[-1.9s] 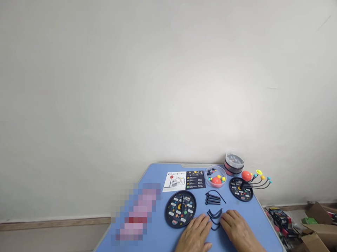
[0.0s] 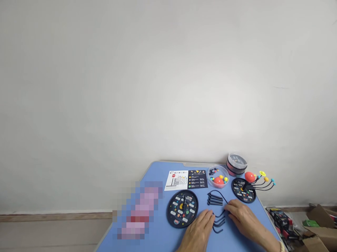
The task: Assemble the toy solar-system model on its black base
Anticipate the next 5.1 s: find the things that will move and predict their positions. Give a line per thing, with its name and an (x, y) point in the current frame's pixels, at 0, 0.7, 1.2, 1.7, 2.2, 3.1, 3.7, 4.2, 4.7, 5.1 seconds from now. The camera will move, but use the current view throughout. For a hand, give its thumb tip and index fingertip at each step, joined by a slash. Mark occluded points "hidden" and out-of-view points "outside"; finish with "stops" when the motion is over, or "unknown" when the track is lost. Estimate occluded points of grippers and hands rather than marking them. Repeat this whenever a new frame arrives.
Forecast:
long curved black rod: (221, 193) (221, 193) (221, 193) (221, 193) (221, 193) (221, 193) (222, 190) (223, 187) (230, 192) (230, 189)
left hand: (206, 228)/(216, 216) (209, 223)/(217, 213) (207, 222)/(217, 212) (209, 222)/(217, 216) (206, 225)/(214, 222) (205, 221)/(214, 214) (209, 194)/(211, 200) (208, 195)/(211, 200) (220, 195)/(222, 203) (221, 197)/(222, 202)
right hand: (232, 212)/(223, 212) (229, 216)/(221, 218) (237, 216)/(224, 211) (235, 218)/(223, 212) (224, 230)/(223, 226) (229, 211)/(223, 208) unknown

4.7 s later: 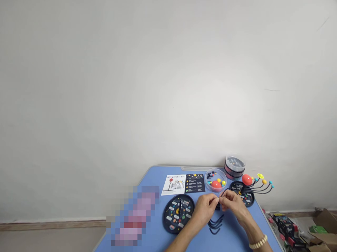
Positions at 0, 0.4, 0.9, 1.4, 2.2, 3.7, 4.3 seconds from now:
long curved black rod: (226, 195) (226, 193) (227, 200) (227, 197) (229, 198) (230, 195) (229, 206)
straight black connector rod with ring end: (215, 199) (214, 199) (213, 199) (207, 194) (214, 200) (210, 197) (209, 207)
left hand: (216, 199)/(219, 207) (217, 201)/(218, 206) (215, 199)/(215, 206) (209, 194)/(212, 201) (210, 200)/(212, 199) (213, 197)/(218, 199) (212, 204)/(218, 209)
right hand: (219, 197)/(221, 201) (219, 197)/(220, 197) (219, 201)/(219, 202) (222, 196)/(223, 200) (223, 197)/(224, 202) (224, 194)/(223, 198) (221, 205)/(220, 210)

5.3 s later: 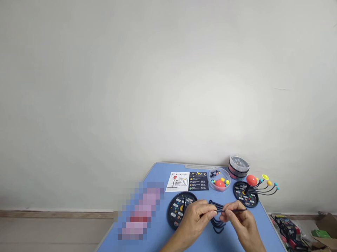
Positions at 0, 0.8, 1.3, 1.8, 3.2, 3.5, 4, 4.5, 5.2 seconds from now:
long curved black rod: (235, 210) (233, 210) (233, 212) (236, 209) (236, 216) (235, 217) (237, 204) (219, 198) (221, 201)
straight black connector rod with ring end: (214, 211) (212, 210) (212, 212) (210, 209) (212, 213) (212, 215) (212, 201) (198, 197) (198, 207)
left hand: (218, 208)/(219, 222) (213, 209)/(217, 216) (215, 208)/(216, 221) (212, 208)/(216, 215) (216, 211)/(218, 221) (216, 213)/(219, 223) (199, 194)/(205, 190) (192, 198)/(194, 196) (200, 207)/(202, 209)
right hand: (227, 211)/(225, 216) (224, 207)/(222, 215) (225, 210)/(222, 214) (226, 208)/(222, 210) (228, 214)/(224, 216) (227, 215)/(223, 218) (232, 202)/(228, 205) (214, 197)/(212, 200) (212, 203)/(209, 205)

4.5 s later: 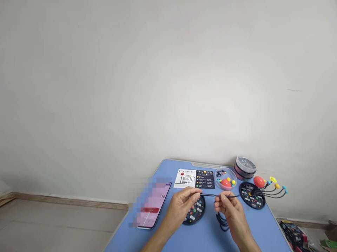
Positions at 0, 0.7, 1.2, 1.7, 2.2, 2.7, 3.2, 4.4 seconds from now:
long curved black rod: (227, 197) (230, 200) (242, 200) (231, 203) (231, 204) (235, 208) stops
straight black connector rod with ring end: (206, 195) (207, 203) (205, 205) (209, 208) (207, 206) (209, 206) (209, 206) (210, 209)
left hand: (201, 195)/(203, 193) (209, 204)/(211, 206) (207, 204)/(211, 209) (212, 212)/(213, 203) (212, 205)/(213, 209) (211, 204)/(214, 208) (211, 205)/(213, 209) (210, 208)/(213, 214)
right hand: (222, 195)/(220, 198) (221, 201)/(217, 203) (239, 198)/(237, 201) (226, 203)/(223, 207) (227, 203)/(224, 207) (230, 204)/(227, 209) (230, 206)/(226, 210) (229, 208)/(225, 212)

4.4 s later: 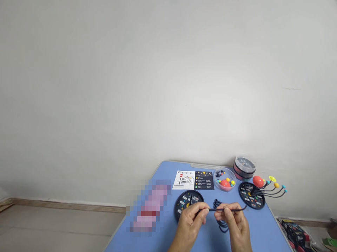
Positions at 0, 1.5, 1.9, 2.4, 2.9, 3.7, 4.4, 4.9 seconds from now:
long curved black rod: (235, 210) (233, 208) (225, 199) (221, 195) stops
straight black connector rod with ring end: (208, 209) (208, 208) (204, 198) (198, 193) (200, 194) stops
left hand: (208, 208)/(211, 214) (212, 205)/(213, 215) (199, 197)/(202, 199) (192, 192)/(192, 193) (192, 195)/(194, 194) (192, 195)/(194, 195) (194, 194)/(193, 196) (193, 198)/(195, 195)
right hand: (227, 208)/(223, 212) (221, 208)/(220, 211) (215, 200)/(214, 199) (212, 193)/(213, 194) (213, 195)/(214, 196) (212, 196)/(213, 198) stops

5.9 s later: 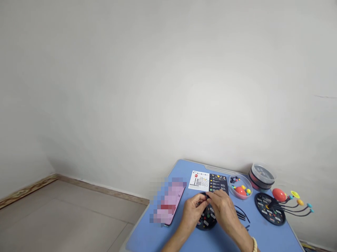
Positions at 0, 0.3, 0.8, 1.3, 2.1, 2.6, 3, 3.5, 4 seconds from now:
long curved black rod: (239, 208) (244, 210) (242, 209) (239, 209) (252, 218) (255, 218) (257, 221) (257, 219) (264, 223)
straight black connector rod with ring end: (211, 197) (212, 200) (214, 199) (214, 200) (222, 210) (225, 215) (226, 218) stops
left hand: (209, 200)/(208, 204) (209, 200)/(209, 201) (211, 197)/(209, 206) (207, 192)/(206, 204) (214, 201)/(215, 214) (221, 207)/(219, 224) (228, 212)/(222, 224) (233, 215)/(231, 228) (226, 213)/(223, 225)
right hand: (211, 198)/(205, 197) (213, 199)/(205, 195) (217, 201)/(210, 182) (239, 228)/(240, 220) (236, 214)/(233, 214) (243, 215)/(239, 218) (242, 218)/(238, 221) (247, 218)/(243, 220) (265, 218)/(262, 221)

